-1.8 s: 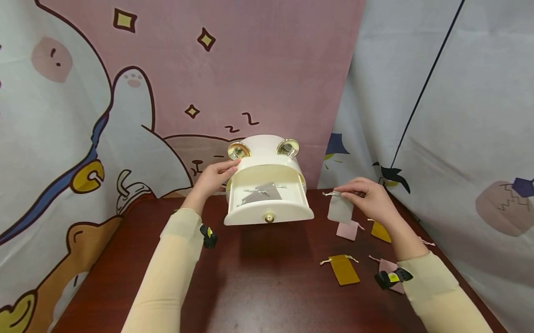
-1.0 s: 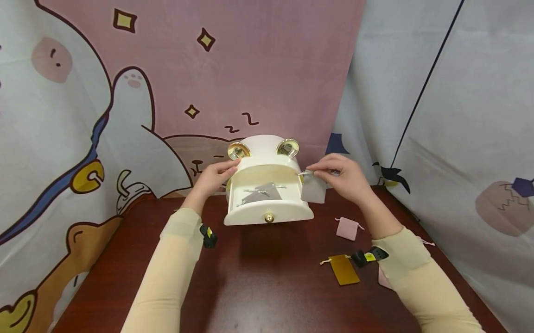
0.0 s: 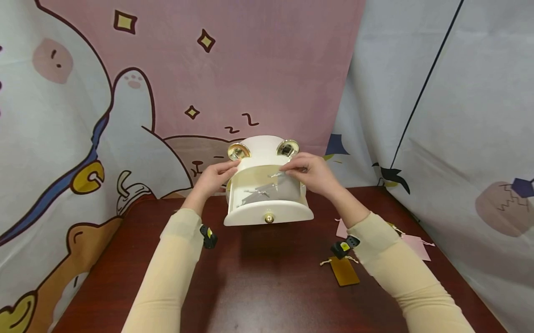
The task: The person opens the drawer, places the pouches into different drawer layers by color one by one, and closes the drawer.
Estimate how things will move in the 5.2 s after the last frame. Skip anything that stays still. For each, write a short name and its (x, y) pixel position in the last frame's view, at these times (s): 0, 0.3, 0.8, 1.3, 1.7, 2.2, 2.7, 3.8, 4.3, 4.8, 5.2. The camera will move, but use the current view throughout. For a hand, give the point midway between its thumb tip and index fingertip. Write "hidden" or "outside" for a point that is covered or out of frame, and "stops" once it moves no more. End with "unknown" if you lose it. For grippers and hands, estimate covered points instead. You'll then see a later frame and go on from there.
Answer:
right hand: (290, 172) (287, 173) (299, 171) (311, 177) (310, 180) (301, 182) (298, 185) (311, 203) (299, 215) (281, 222) (275, 222)

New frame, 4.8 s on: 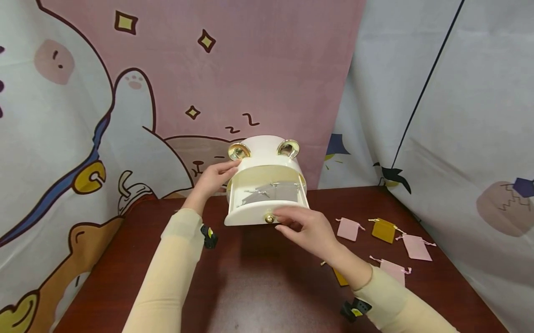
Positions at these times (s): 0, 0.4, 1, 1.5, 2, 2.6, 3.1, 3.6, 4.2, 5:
arched cream drawer with gold knob: (269, 203) (268, 202) (267, 192) (266, 183) (266, 178) stops
right hand: (281, 222) (276, 221) (274, 204) (272, 190) (271, 183) (272, 184) (279, 195) (275, 203) stops

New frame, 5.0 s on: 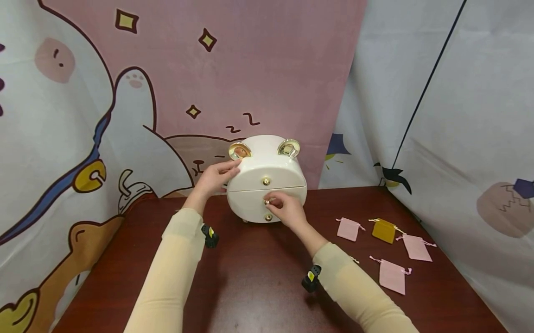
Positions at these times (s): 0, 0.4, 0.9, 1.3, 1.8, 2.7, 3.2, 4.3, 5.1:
rectangular cream drawer with gold knob: (267, 201) (268, 203) (269, 207) (269, 212) (270, 218) stops
right hand: (271, 203) (272, 209) (274, 218) (273, 227) (274, 235) (274, 241) (291, 245) (377, 241) (388, 256)

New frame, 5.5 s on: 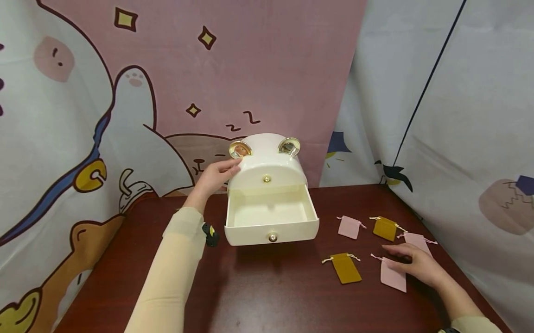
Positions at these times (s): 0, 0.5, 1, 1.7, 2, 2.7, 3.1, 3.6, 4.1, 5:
pink drawstring pouch: (393, 275) (393, 274) (389, 264) (361, 222) (346, 207) (296, 200) (281, 201) (268, 205) (258, 216) (258, 216)
right hand: (391, 258) (391, 261) (389, 252) (367, 207) (351, 193) (298, 185) (281, 187) (268, 191) (272, 192) (316, 196)

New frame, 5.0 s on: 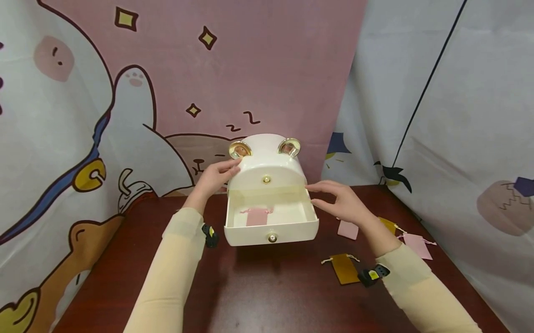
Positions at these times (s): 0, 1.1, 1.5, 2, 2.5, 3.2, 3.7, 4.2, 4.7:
pink drawstring pouch: (348, 229) (348, 229) (348, 229) (348, 229) (349, 228) (349, 229) (349, 230) (351, 229) (350, 216)
right hand: (315, 197) (350, 211) (354, 214) (355, 218) (355, 221) (356, 221) (357, 222) (360, 217) (360, 204)

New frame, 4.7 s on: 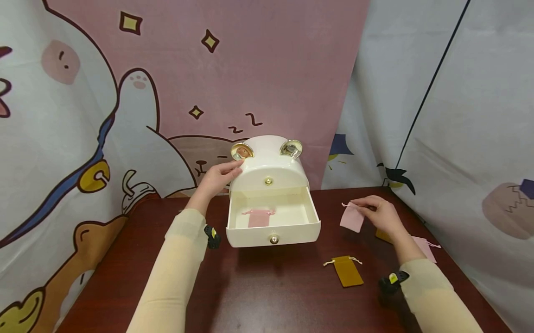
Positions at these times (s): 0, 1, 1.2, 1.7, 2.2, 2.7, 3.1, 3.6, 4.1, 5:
pink drawstring pouch: (352, 217) (325, 195) (315, 196) (295, 201) (283, 219) stops
right hand: (362, 206) (333, 182) (322, 182) (300, 186) (292, 189) (307, 194) (327, 203) (357, 216) (380, 225) (416, 232)

